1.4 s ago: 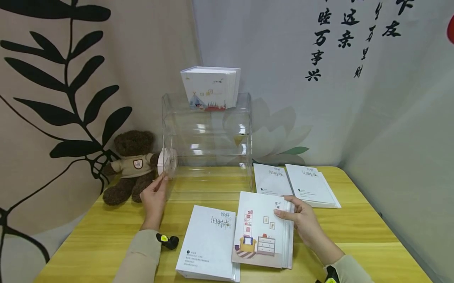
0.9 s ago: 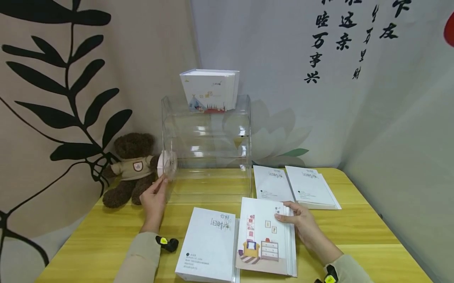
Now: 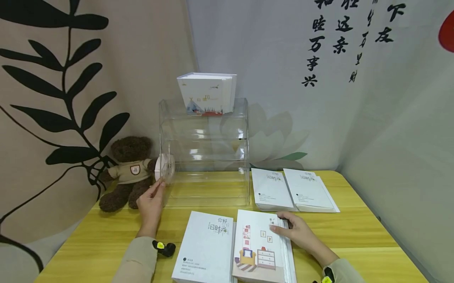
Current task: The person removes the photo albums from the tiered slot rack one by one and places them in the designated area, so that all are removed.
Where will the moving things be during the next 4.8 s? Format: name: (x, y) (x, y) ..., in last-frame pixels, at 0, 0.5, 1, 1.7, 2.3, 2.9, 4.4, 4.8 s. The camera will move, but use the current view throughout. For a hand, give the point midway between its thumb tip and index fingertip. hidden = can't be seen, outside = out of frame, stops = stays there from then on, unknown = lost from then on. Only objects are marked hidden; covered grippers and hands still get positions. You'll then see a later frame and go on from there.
stack of photo albums with blue tent cover: (208, 94) (208, 94) (208, 94) (208, 94) (208, 94) (208, 94) (203, 100) (193, 99)
right hand: (267, 221) (267, 222) (266, 223) (267, 218) (257, 165) (231, 95) (209, 95) (197, 94)

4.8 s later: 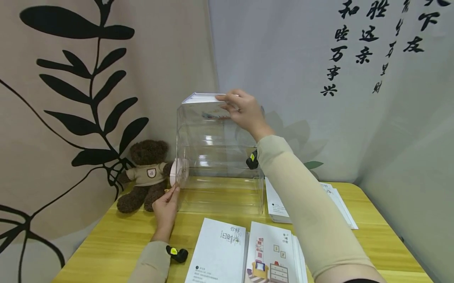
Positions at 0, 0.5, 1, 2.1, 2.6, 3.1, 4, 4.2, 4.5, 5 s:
stack of photo albums with blue tent cover: (211, 106) (215, 105) (228, 111) (280, 172) (316, 234) (326, 250) stops
right hand: (215, 102) (221, 102) (238, 105) (301, 162) (330, 210) (330, 223) (326, 223) (326, 224) stops

